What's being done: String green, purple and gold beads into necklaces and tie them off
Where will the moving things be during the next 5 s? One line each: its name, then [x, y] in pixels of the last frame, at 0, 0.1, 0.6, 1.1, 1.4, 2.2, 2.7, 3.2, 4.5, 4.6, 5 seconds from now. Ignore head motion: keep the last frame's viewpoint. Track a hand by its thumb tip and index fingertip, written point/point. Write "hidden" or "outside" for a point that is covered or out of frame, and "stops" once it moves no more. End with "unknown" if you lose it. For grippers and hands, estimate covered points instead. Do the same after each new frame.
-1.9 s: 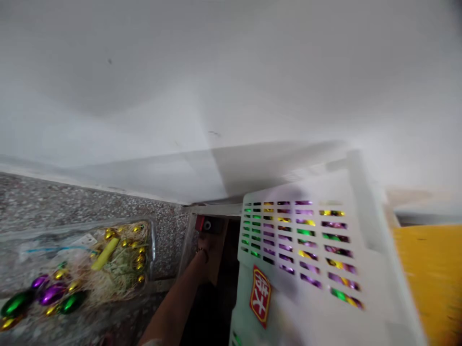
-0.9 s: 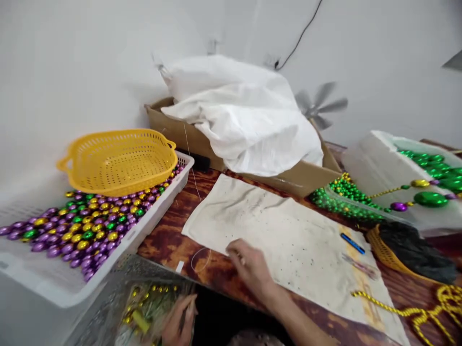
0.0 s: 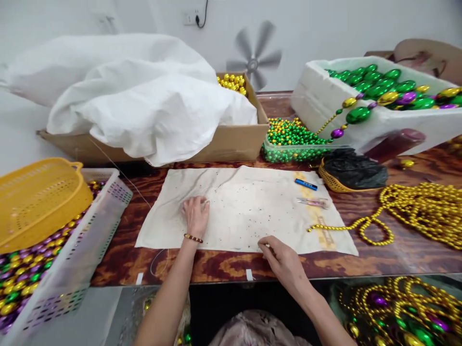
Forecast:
long gold bead strand: [419, 211] [419, 211] [424, 211] [427, 210] [422, 210] [431, 214] stops
thin white thread: [157, 207] [160, 207] [170, 201] [180, 205] [197, 258] [205, 255] [198, 254] [198, 255] [187, 254] [187, 254] [194, 252]
left hand: [207, 204]/[208, 203] [207, 196]/[208, 194] [262, 213]/[266, 212] [276, 226]/[278, 228] [285, 218]/[283, 219] [304, 214]/[294, 217] [302, 215]/[296, 223] [303, 215]/[299, 222] [289, 204]/[290, 210] [286, 204]/[287, 210] [291, 205]/[289, 211]
right hand: [264, 244]/[261, 248] [269, 244]/[265, 248] [330, 224]/[322, 226] [300, 213]/[297, 212] [295, 213]/[290, 217] [300, 224]/[294, 227] [303, 228]/[296, 228] [299, 213]/[291, 214] [295, 207]/[288, 207] [295, 207]/[287, 208] [291, 203]/[286, 204]

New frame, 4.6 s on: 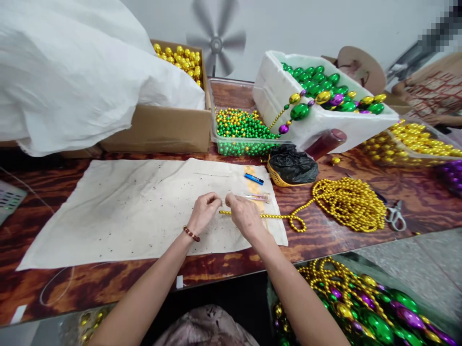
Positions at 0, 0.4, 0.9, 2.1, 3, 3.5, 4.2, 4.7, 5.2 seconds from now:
long gold bead strand: [343, 202] [338, 201] [345, 202] [428, 241] [127, 320] [105, 308] [120, 290] [134, 287] [173, 242]
thin white thread: [58, 285] [60, 283] [62, 284] hidden [9, 315] [50, 287] [52, 286] [60, 283] [57, 285]
left hand: [221, 202]/[222, 208] [224, 204]/[223, 209] [226, 205]/[224, 214] [234, 220]/[224, 230] [45, 276]/[36, 289] [17, 312]/[2, 333] [14, 318]/[4, 331] [16, 312]/[6, 325] unknown
right hand: [233, 204]/[226, 205] [225, 201]/[221, 202] [245, 186]/[247, 193] [229, 222]/[230, 218] [201, 278]/[202, 270] [169, 286]/[173, 279] [179, 284]/[172, 285] [178, 286]/[176, 286] [207, 240]/[205, 242]

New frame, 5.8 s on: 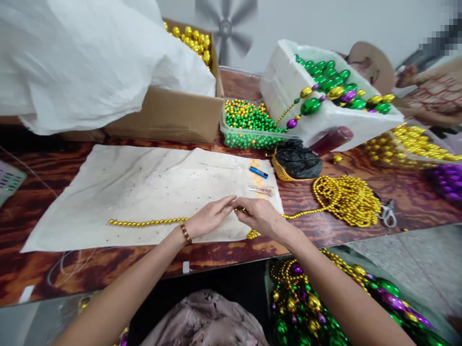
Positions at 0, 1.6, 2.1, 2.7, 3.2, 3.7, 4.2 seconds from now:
short run of gold beads: hidden [119, 223] [122, 221] [73, 214] stops
thin white thread: [69, 267] [47, 272] [34, 186] [152, 184] [227, 182] [210, 178] [211, 175]
left hand: [234, 210]/[240, 208] [204, 208]/[204, 217] [105, 199]/[93, 203] [156, 205]/[154, 205] [230, 181]/[225, 185] [216, 173]/[209, 178] [215, 170]/[210, 176]
right hand: [241, 212]/[234, 211] [262, 185]/[262, 193] unknown

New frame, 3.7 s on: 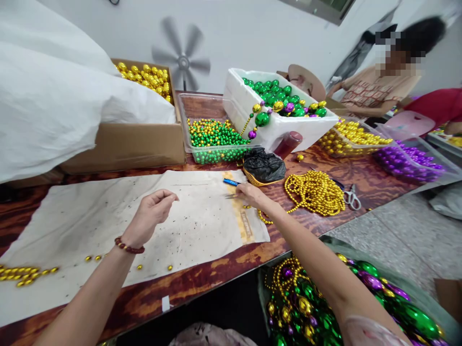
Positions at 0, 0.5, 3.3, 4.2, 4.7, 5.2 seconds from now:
small thread snips: [237, 196] [230, 196] [217, 197] stops
long beading needle: [191, 185] [191, 185] hidden [162, 228] [162, 237] [170, 238]
thin white thread: [179, 200] [178, 197] hidden [74, 265] [69, 264] [69, 263]
right hand: [237, 195]/[237, 195] [231, 200]/[232, 199] [209, 182]/[208, 184] [167, 226]/[166, 229] [165, 238]/[170, 242] [173, 238]/[178, 243]

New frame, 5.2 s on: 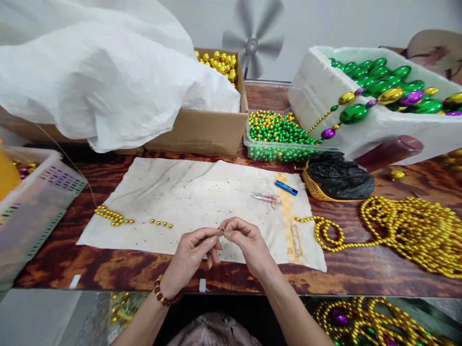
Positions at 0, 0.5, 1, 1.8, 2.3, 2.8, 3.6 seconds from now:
long beading needle: [222, 231] [222, 231] [222, 231] [219, 237] [282, 212] [270, 236] [134, 216]
thin white thread: [143, 222] [143, 222] [143, 221] [142, 224] [230, 217] [223, 211] [115, 280]
left hand: [219, 238]/[224, 236] [219, 238]/[225, 236] [218, 239]/[226, 237] [213, 245]/[227, 244] [191, 229]/[200, 217] [153, 233]/[179, 207] [106, 280]/[94, 233]
right hand: [224, 232]/[228, 238] [225, 232]/[227, 237] [225, 230]/[225, 234] [220, 231]/[222, 239] [281, 210]/[280, 218] [272, 234]/[273, 242] [180, 278]/[190, 261]

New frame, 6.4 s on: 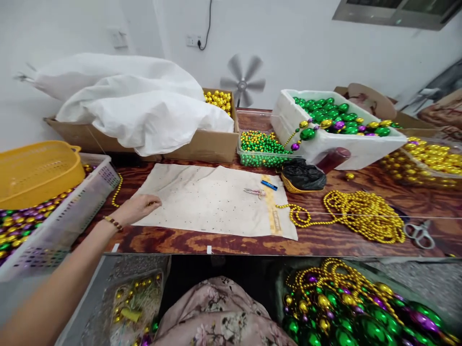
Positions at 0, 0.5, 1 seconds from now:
long beading needle: hidden [306, 166] [251, 154]
thin white thread: [224, 185] [224, 193] [200, 199]
left hand: [162, 204]/[161, 207] [172, 211]/[172, 212] [258, 186]/[261, 184]

